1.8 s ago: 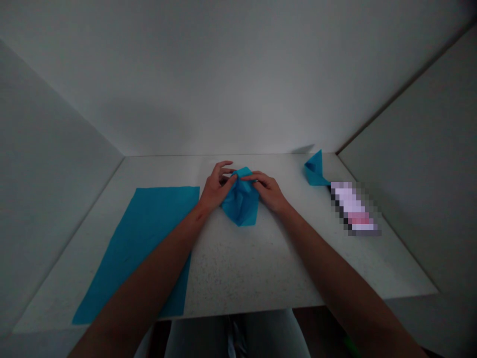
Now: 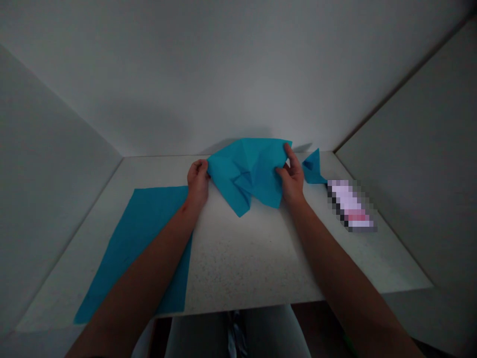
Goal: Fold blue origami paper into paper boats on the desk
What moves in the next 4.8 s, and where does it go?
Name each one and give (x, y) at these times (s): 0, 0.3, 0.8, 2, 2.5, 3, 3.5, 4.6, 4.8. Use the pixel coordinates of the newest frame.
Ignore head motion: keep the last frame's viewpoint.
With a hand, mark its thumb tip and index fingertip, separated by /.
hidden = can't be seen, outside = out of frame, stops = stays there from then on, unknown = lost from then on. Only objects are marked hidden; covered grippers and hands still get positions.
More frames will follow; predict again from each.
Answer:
blue origami paper: (250, 172) (250, 173) (253, 177) (248, 187) (252, 192) (250, 227) (251, 185) (250, 200) (250, 199)
left hand: (205, 159)/(203, 163) (224, 167)/(213, 160) (210, 161)/(202, 157) (212, 161)/(212, 162) (228, 169)/(225, 164) (232, 176)/(234, 172) (234, 176)/(231, 168) (235, 180)/(230, 170) (239, 182)/(235, 172)
right hand: (273, 166)/(284, 143) (268, 168)/(282, 141) (289, 168)/(292, 146) (277, 169)/(276, 163) (287, 158)/(276, 157) (261, 193)/(254, 185) (269, 172)/(269, 166) (265, 190)/(268, 170) (264, 191)/(267, 167)

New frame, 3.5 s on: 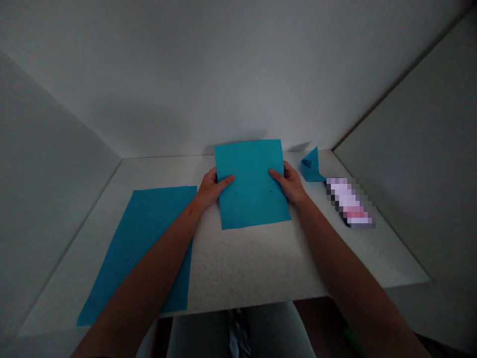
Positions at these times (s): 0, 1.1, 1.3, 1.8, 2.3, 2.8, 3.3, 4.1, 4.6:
blue origami paper: (252, 184) (251, 200) (251, 198) (260, 191) (259, 178) (257, 189) (251, 188) (254, 246) (253, 264)
left hand: (234, 175)/(231, 168) (236, 179)/(231, 169) (240, 181)/(235, 172) (237, 180)/(234, 175) (232, 184)/(234, 182) (240, 190)/(242, 181) (245, 190)/(247, 186) (242, 248)/(249, 241) (234, 288)/(237, 278)
right hand: (270, 171)/(269, 165) (265, 189)/(269, 169) (265, 190)/(267, 166) (278, 172)/(280, 159) (281, 185)/(279, 182) (272, 192)/(268, 183) (261, 193)/(256, 187) (268, 272)/(265, 239) (276, 291)/(269, 269)

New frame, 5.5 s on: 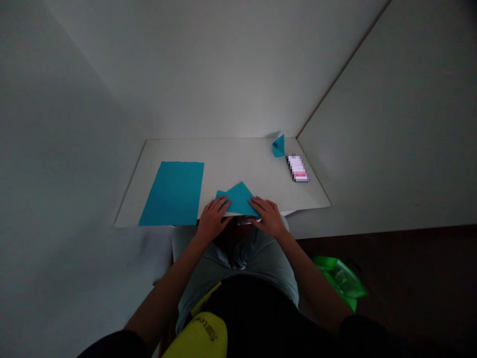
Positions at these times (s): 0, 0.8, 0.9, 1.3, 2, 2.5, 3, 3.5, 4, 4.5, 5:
blue origami paper: (239, 200) (237, 193) (236, 195) (238, 211) (238, 213) (237, 209) (240, 209) (240, 192) (239, 186) stops
left hand: (232, 217)/(234, 201) (220, 189)/(217, 181) (220, 192)/(217, 184) (217, 221)/(224, 211) (221, 212)/(218, 200) (220, 201)/(217, 201) (221, 217)/(225, 208) (222, 198)/(221, 195) (226, 195)/(224, 191) stops
right hand: (251, 216)/(247, 202) (256, 190)/(255, 182) (257, 194)/(253, 184) (259, 216)/(252, 207) (254, 212)/(255, 203) (253, 204)/(251, 197) (257, 214)/(253, 203) (260, 198)/(261, 195) (257, 191)/(256, 187) stops

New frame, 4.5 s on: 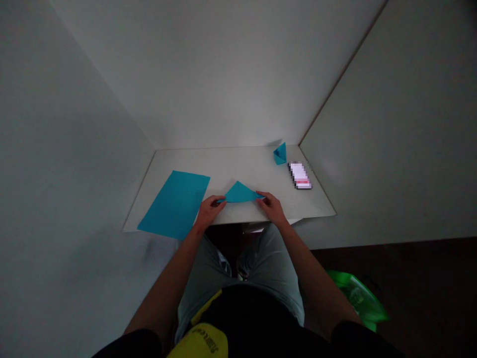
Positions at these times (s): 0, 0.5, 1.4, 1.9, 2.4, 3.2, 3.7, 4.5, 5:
blue origami paper: (239, 194) (240, 194) (240, 196) (237, 201) (238, 207) (243, 202) (243, 194) (249, 205) (248, 205)
left hand: (225, 201)/(225, 198) (225, 200)/(226, 200) (230, 209)/(226, 191) (228, 206)/(231, 203) (228, 205)/(234, 199) (233, 199)/(237, 195) (238, 200)/(234, 188) (247, 209)/(247, 199) (245, 206)/(248, 201)
right hand: (256, 199)/(254, 193) (257, 199)/(258, 194) (250, 197)/(248, 189) (248, 204)/(245, 203) (246, 202)/(240, 198) (252, 198)/(249, 196) (249, 199)/(250, 195) (245, 203)/(245, 188) (249, 201)/(247, 186)

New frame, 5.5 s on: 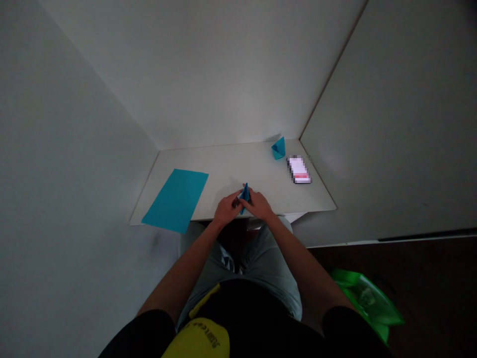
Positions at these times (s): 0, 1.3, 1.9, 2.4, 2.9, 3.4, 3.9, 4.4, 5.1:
blue origami paper: (245, 197) (242, 197) (242, 189) (241, 194) (237, 194) (244, 197) (271, 157) stops
blue origami paper: (177, 199) (177, 199) (177, 199) (177, 199) (177, 199) (177, 199) (177, 199) (179, 199) (240, 192)
left hand: (242, 203)/(243, 191) (237, 194)/(238, 198) (229, 189)/(227, 192) (233, 191)/(233, 192) (216, 184)/(223, 194) (211, 188)/(222, 188) (220, 189)/(228, 193) (179, 200)/(173, 195) (222, 230)/(224, 207)
right hand: (240, 200)/(243, 186) (247, 192)/(248, 196) (257, 184)/(259, 190) (252, 188)/(255, 195) (253, 188)/(249, 185) (258, 209)/(255, 207) (271, 168)/(276, 159) (244, 203)/(244, 195) (255, 209)/(252, 209)

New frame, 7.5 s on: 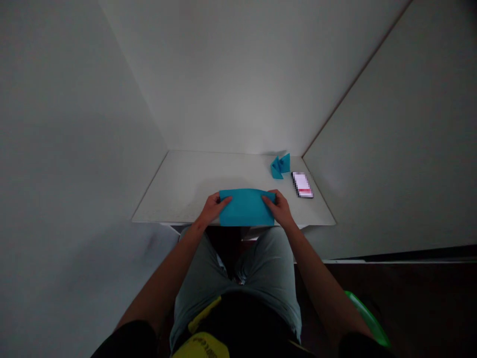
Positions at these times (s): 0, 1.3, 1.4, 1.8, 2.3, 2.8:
blue origami paper: (247, 208) (241, 214) stops
left hand: (232, 197)/(231, 198) (233, 229)/(236, 215) (229, 231)/(233, 216) (229, 228)/(230, 217) stops
right hand: (262, 197)/(265, 196) (253, 232)/(247, 207) (252, 231)/(247, 209) (250, 226)/(246, 209) stops

